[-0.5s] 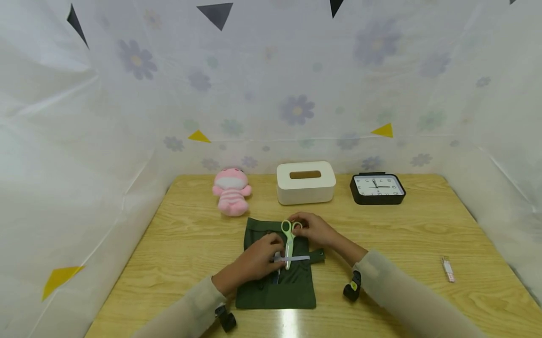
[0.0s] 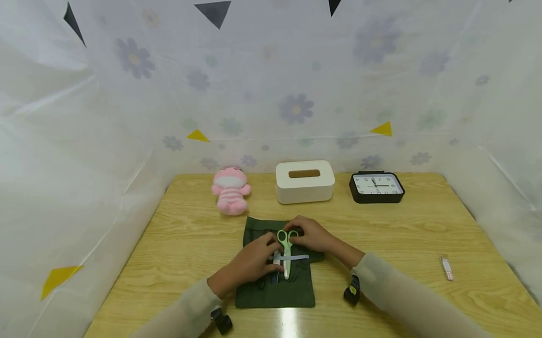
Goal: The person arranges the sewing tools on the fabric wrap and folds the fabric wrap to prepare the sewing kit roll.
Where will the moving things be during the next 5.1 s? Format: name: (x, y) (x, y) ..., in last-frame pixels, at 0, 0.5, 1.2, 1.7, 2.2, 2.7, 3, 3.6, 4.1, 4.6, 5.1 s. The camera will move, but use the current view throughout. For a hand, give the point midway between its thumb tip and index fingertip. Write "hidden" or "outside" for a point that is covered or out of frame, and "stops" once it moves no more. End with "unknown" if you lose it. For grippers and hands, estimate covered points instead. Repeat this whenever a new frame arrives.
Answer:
light green scissors: (287, 251) (288, 254) (290, 258) (292, 258) (290, 265) stops
left hand: (286, 262) (285, 260) (285, 262) (285, 263) (285, 262) (287, 260) (289, 261) (295, 257) stops
right hand: (288, 235) (287, 239) (286, 245) (287, 245) (298, 234) (339, 231) (361, 233) (402, 237) (429, 244) (442, 255) (443, 259)

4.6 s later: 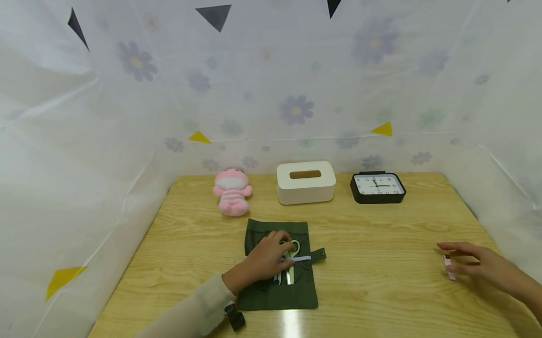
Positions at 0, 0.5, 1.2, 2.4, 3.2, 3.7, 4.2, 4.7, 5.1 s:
small white needle tube: (449, 268) (448, 265) (448, 263) (402, 253) (333, 240) (307, 242) (309, 244) (308, 245) (307, 248)
right hand: (444, 254) (446, 259) (444, 261) (400, 242) (334, 232) (309, 233) (310, 235) (309, 237) (308, 240)

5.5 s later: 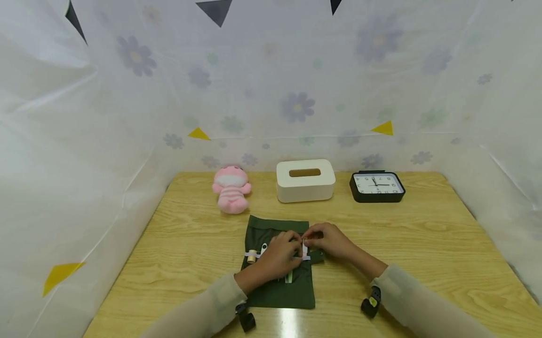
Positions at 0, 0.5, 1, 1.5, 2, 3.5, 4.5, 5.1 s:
light green scissors: (289, 275) (289, 275) (289, 275) (289, 275) (289, 275) (289, 275) (297, 253) (298, 245)
small white needle tube: (305, 250) (304, 254) (304, 258) (305, 261) (305, 260) (305, 260) (312, 244) (305, 231)
dark green fabric wrap: (276, 263) (276, 263) (276, 263) (276, 263) (276, 263) (276, 263) (290, 267) (297, 258)
left hand: (305, 259) (304, 259) (304, 260) (304, 259) (297, 245) (256, 227) (251, 249) (251, 269)
right hand: (305, 241) (305, 243) (304, 248) (304, 249) (311, 242) (308, 297) (334, 270) (335, 240)

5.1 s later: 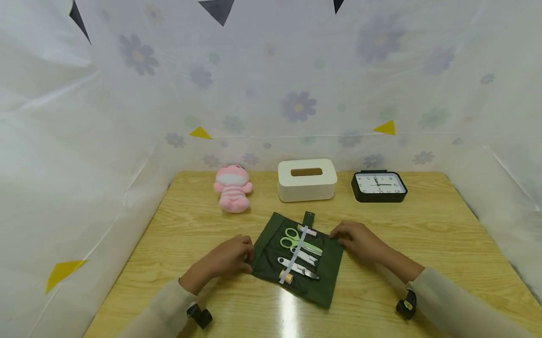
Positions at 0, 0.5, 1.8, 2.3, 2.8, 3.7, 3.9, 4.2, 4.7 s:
dark green fabric wrap: (298, 257) (302, 250) (302, 251) (302, 251) (301, 251) (301, 244) stops
left hand: (253, 268) (263, 275) (266, 278) (267, 281) (268, 277) (270, 251) (271, 250) (272, 251) (276, 255)
right hand: (336, 239) (335, 223) (336, 246) (338, 287) (339, 281) (339, 258) stops

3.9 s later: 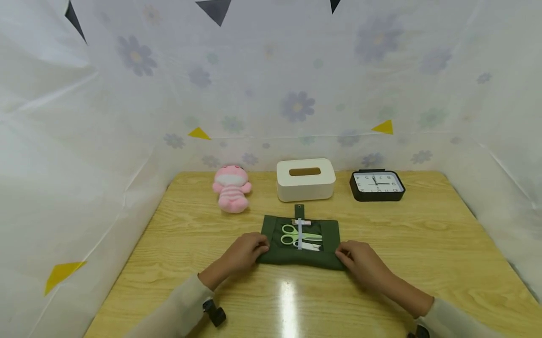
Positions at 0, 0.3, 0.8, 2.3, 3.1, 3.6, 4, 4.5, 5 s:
left hand: (271, 250) (272, 251) (275, 255) (277, 261) (276, 252) (278, 241) (278, 235) (278, 239) (279, 251)
right hand: (337, 256) (337, 254) (336, 253) (329, 264) (331, 255) (331, 242) (332, 237) (331, 235) (331, 239)

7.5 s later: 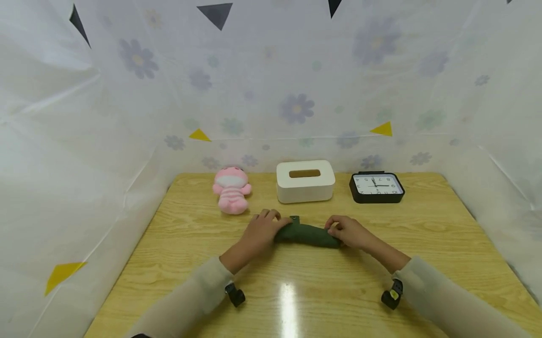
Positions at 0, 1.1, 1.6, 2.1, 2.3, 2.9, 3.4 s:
right hand: (329, 231) (324, 229) (314, 228) (313, 233) (314, 234) (295, 213) (293, 215)

